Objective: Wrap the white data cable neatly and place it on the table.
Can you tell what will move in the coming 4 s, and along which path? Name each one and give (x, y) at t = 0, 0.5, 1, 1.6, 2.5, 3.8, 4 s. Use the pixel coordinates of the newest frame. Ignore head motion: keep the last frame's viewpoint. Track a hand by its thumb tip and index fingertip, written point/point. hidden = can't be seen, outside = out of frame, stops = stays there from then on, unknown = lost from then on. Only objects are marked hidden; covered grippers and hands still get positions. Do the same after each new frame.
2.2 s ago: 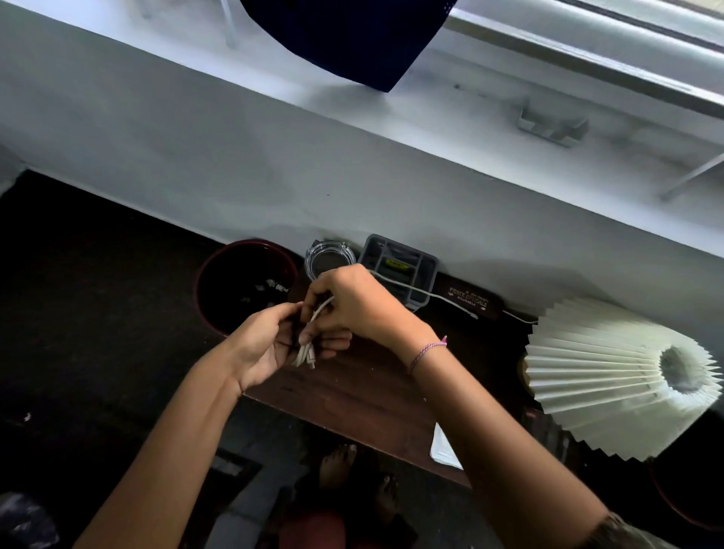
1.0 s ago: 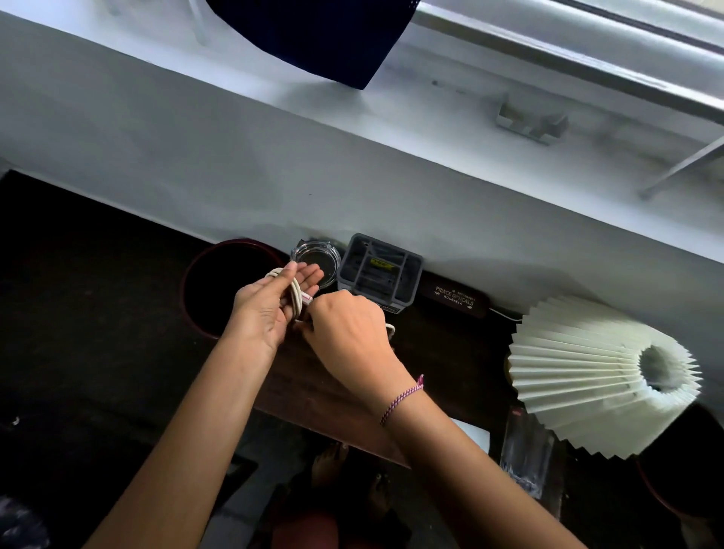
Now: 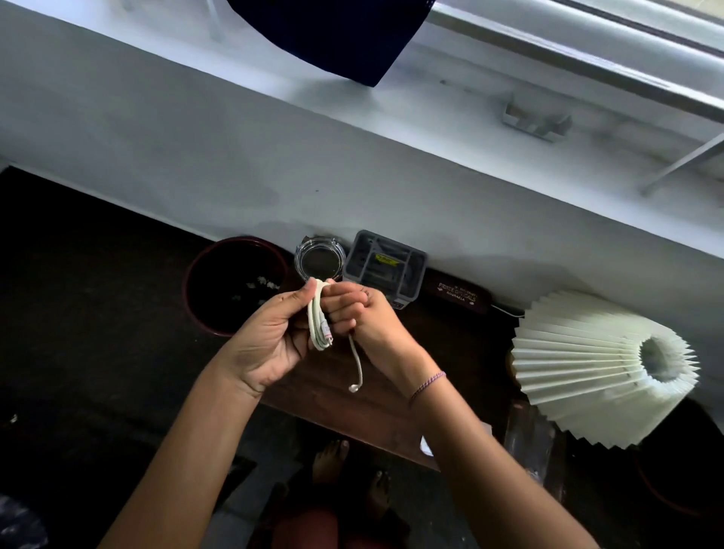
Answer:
white data cable: (319, 317) (306, 307) (339, 346) (363, 334) (387, 340) (388, 333) (393, 334)
left hand: (317, 279)/(357, 289) (295, 274)/(327, 277) (343, 312)/(366, 334) (352, 291)/(333, 329) (389, 295)/(367, 333) (384, 306)/(381, 340) (379, 304)/(390, 338)
right hand: (331, 303)/(321, 300) (320, 337)/(316, 343) (356, 297)/(347, 295) (376, 325)/(359, 308) (377, 355)/(386, 342) (388, 327)/(394, 338) (393, 334)/(393, 330)

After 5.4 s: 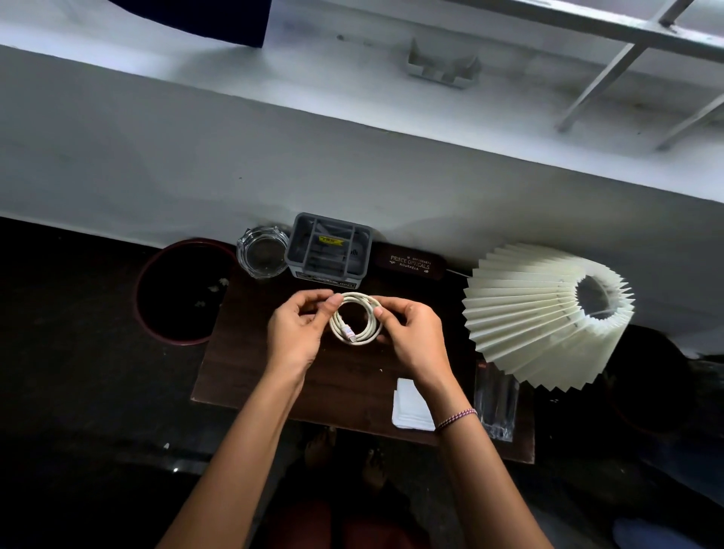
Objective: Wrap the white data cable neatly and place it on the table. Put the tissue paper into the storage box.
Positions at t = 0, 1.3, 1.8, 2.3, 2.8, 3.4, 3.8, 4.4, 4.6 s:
white data cable: (355, 318) (400, 302) (404, 292) stops
folded white tissue paper: (413, 405) (413, 405) (413, 405) (413, 405) (401, 377) (390, 285) (379, 238) (367, 236) (361, 246)
left hand: (339, 294)/(334, 292) (380, 300)/(383, 295) (388, 289)/(389, 290) (382, 346)/(380, 342) (397, 381)/(393, 365) (392, 305)/(377, 283) (370, 243)/(364, 249) (344, 227)/(348, 259) (339, 231)/(346, 264)
right hand: (376, 303)/(365, 295) (417, 307)/(420, 294) (417, 303)/(424, 287) (415, 393)/(408, 376) (408, 385)/(440, 372) (391, 294)/(398, 281) (374, 248)/(374, 237) (361, 207)/(358, 233) (383, 217)/(370, 237)

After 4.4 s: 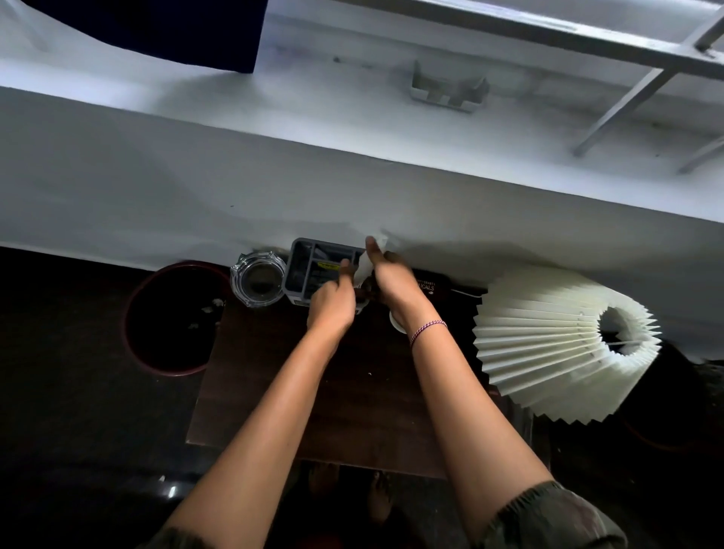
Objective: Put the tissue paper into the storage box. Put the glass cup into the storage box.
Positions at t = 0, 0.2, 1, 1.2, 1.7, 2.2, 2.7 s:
clear glass cup: (520, 422) (520, 422) (520, 422) (515, 438) (494, 437) (344, 396) (241, 263)
left hand: (343, 256)/(348, 286) (339, 262)/(346, 293) (454, 399)/(454, 426) (466, 409)/(467, 427) (459, 390)/(452, 412) (327, 373)/(317, 374) (232, 255)/(223, 263)
right hand: (361, 235)/(359, 261) (385, 245)/(372, 264) (512, 436)/(529, 433) (508, 426)/(535, 429) (463, 430)/(496, 427) (343, 400)/(357, 381) (271, 254)/(272, 265)

